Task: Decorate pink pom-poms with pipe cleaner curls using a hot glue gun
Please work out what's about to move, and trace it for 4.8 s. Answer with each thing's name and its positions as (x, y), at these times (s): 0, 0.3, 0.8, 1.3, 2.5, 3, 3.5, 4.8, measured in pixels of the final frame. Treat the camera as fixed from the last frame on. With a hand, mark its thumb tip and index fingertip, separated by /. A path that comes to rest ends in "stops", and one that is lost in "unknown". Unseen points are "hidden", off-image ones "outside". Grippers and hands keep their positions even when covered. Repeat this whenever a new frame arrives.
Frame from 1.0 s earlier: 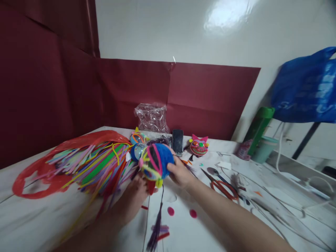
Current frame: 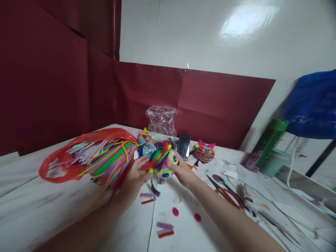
red-eared pipe cleaner lion head: (162, 162) (157, 164) (151, 165) (155, 166) (180, 147) (175, 148) (171, 150) (171, 150)
left hand: (152, 173)/(146, 157) (156, 176)/(152, 160) (149, 170)/(150, 168) (154, 173)/(149, 172) (159, 193)/(163, 189) (160, 202)/(169, 199) (161, 197)/(167, 194) (177, 222)/(173, 229)
right hand: (168, 163)/(167, 150) (164, 163)/(165, 154) (173, 165)/(177, 152) (163, 173)/(163, 156) (187, 143)/(183, 144) unknown

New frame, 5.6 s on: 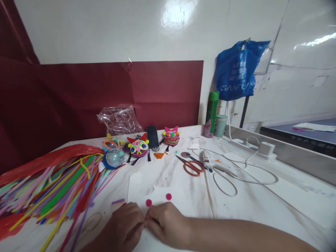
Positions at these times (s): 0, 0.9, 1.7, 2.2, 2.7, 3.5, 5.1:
left hand: (140, 220)/(141, 231) (138, 220)/(139, 229) (139, 218)/(138, 228) (138, 215)/(139, 222) (140, 220)/(142, 223) (133, 213)/(135, 214) unknown
right hand: (147, 223)/(148, 228) (147, 221)/(148, 229) (147, 222)/(149, 232) (146, 225)/(154, 234) (153, 176)/(152, 172) (113, 154)/(117, 146) (105, 149)/(107, 145)

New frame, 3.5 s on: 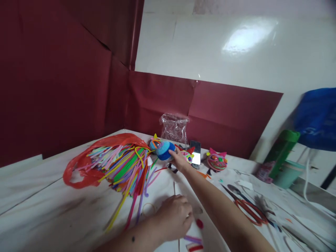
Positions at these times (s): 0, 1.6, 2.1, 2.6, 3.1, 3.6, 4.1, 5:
clear ball half wrapped in blue: (165, 150) (161, 158) stops
right hand: (165, 152)/(168, 146) (153, 143)/(155, 141) (150, 143)/(151, 140) (152, 133)/(152, 131) (189, 176)/(186, 179) (227, 229)/(241, 246) (228, 243)/outside (234, 245)/outside

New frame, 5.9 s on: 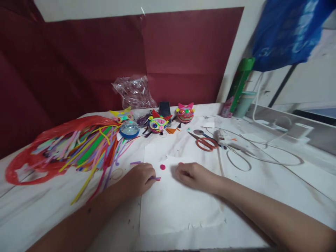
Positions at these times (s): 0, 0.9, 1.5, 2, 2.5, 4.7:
short purple pipe cleaner piece: (154, 178) (148, 179) (148, 179) (148, 179) (148, 179) hidden
short red pipe cleaner piece: (154, 184) (154, 184) (154, 184) (154, 184) (154, 184) (150, 173)
short purple pipe cleaner piece: (135, 163) (135, 158) (135, 154) hidden hidden (132, 153)
short red pipe cleaner piece: hidden (139, 167) (135, 156) hidden hidden (134, 155)
left hand: (155, 179)/(153, 182) (140, 163)/(136, 168) (132, 150)/(133, 150) (141, 154)/(142, 157) (149, 160)/(149, 163) (151, 174)/(150, 179)
right hand: (180, 174)/(182, 179) (178, 181)/(179, 184) (179, 175)/(180, 181) (191, 148)/(190, 151) (187, 159)/(180, 152) (237, 135)/(240, 132)

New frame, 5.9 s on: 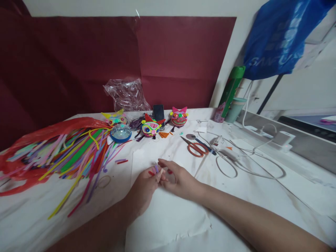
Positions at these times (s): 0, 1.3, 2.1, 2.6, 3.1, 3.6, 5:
short purple pipe cleaner piece: (156, 168) (159, 178) (163, 176) (165, 175) (162, 167) (162, 169) hidden
short red pipe cleaner piece: (152, 173) (156, 178) (160, 180) (164, 170) (159, 167) stops
left hand: (166, 172)/(163, 177) (170, 183)/(171, 182) (174, 184)/(174, 189) (168, 173)/(165, 183) (165, 171)/(165, 178) (164, 174)/(163, 181) (156, 170)/(157, 179)
right hand: (162, 180)/(156, 162) (159, 197)/(153, 172) (160, 177)/(162, 181) (164, 166)/(164, 170) (161, 182)/(158, 158) (163, 177)/(159, 159) (163, 169)/(163, 177)

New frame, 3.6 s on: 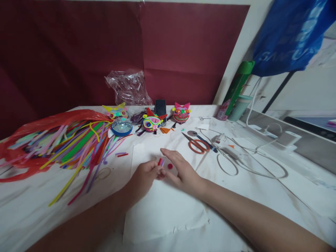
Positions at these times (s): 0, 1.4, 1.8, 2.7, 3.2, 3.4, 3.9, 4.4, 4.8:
left hand: (164, 168)/(163, 175) (156, 164)/(156, 173) (154, 164)/(155, 171) (149, 165)/(154, 172) (152, 163)/(155, 171) (152, 163)/(155, 169) (150, 167)/(154, 173) (159, 162)/(159, 173) (166, 167)/(165, 175)
right hand: (163, 171)/(159, 153) (163, 163)/(163, 172) (163, 163)/(163, 171) (166, 168)/(161, 171) (166, 166)/(163, 171) (166, 166)/(163, 171) (164, 166)/(162, 170) stops

